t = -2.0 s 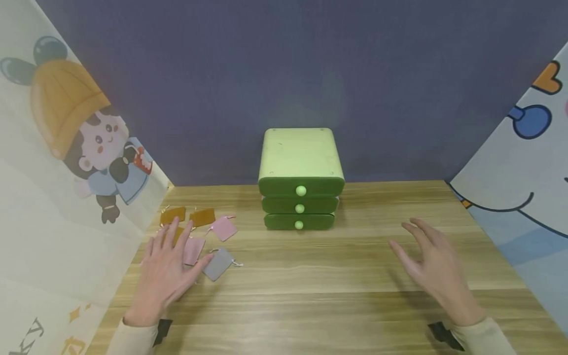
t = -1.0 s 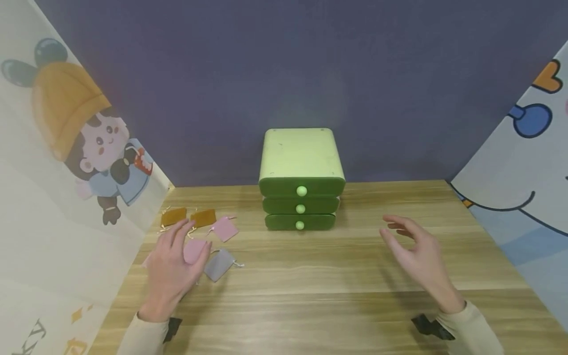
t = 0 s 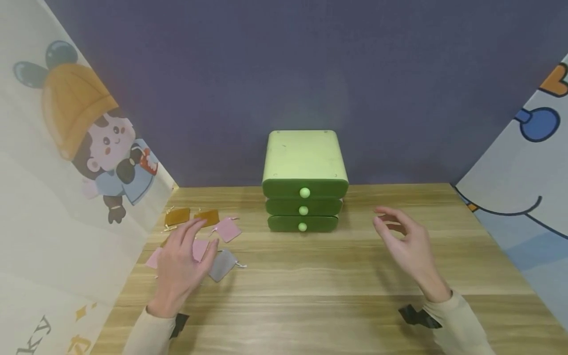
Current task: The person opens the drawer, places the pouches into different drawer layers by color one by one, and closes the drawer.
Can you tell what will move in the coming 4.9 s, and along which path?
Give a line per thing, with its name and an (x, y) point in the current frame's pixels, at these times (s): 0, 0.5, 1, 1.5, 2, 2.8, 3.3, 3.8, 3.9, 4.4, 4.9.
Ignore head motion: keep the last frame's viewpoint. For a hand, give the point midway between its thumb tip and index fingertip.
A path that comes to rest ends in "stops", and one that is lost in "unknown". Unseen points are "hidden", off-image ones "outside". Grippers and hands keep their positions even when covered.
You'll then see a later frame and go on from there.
left hand: (211, 232) (218, 233) (221, 232) (225, 232) (233, 234) (242, 231) (249, 233) (255, 233) (257, 233) (268, 230) (283, 224)
right hand: (379, 216) (374, 211) (372, 210) (369, 206) (367, 200) (358, 182) (348, 174) (340, 170) stops

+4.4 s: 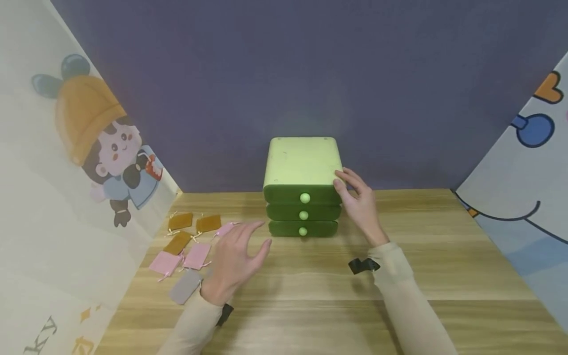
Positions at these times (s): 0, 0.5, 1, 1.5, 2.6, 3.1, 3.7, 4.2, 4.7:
left hand: (268, 233) (283, 227) (288, 217) (292, 208) (308, 201) (309, 200) (309, 201) (309, 204) (309, 208)

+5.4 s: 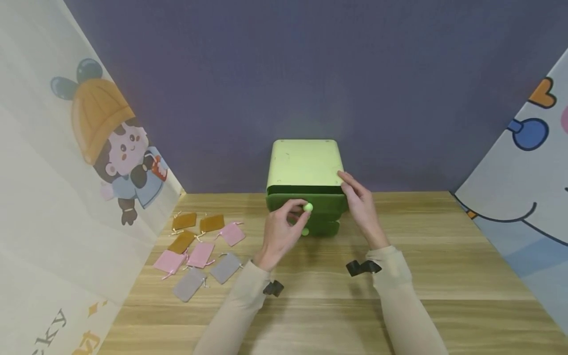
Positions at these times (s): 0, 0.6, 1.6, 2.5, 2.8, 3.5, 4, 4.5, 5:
dark green drawer with round knob: (308, 199) (308, 202) (308, 206) (309, 211) (310, 213) stops
left hand: (311, 210) (311, 212) (312, 220) (313, 227) (313, 230) (314, 235) (313, 236) (308, 239) (298, 247)

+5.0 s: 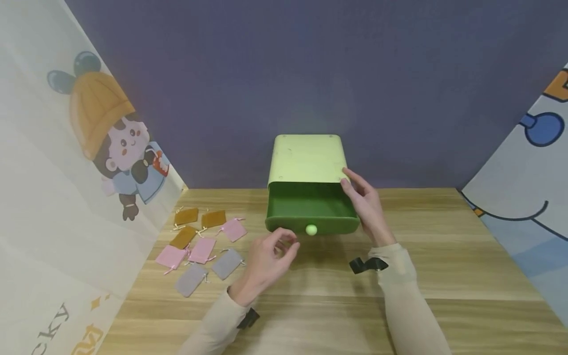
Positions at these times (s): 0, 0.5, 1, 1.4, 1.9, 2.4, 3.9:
left hand: (299, 245) (280, 252) (261, 251) (244, 253) (235, 256) (231, 260) (230, 276)

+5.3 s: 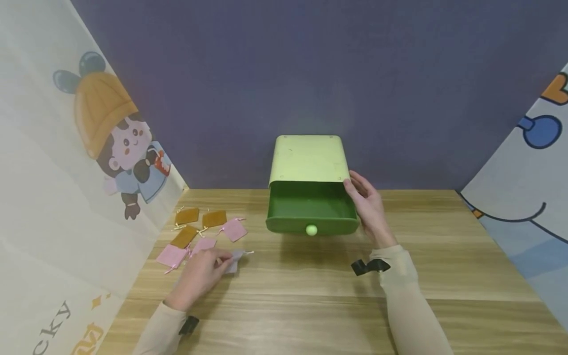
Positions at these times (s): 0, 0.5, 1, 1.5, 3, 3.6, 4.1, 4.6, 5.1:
gray drawstring pouch: (233, 261) (233, 259) (235, 254) (235, 247) (230, 233) (233, 227) (235, 220) (238, 216) (242, 212)
left hand: (233, 263) (232, 261) (234, 255) (233, 251) (227, 235) (231, 229) (231, 223) (234, 219) (239, 215)

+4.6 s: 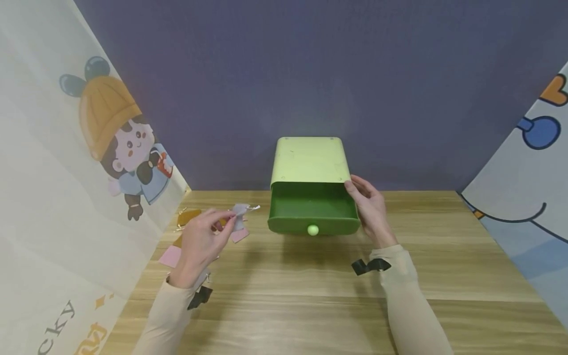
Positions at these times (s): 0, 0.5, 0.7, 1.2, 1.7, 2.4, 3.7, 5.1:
gray drawstring pouch: (240, 216) (244, 212) (247, 211) (258, 207) (270, 200) (289, 195) (303, 208) (300, 208)
left hand: (236, 219) (241, 215) (244, 214) (255, 210) (267, 203) (287, 199) (304, 200) (264, 208)

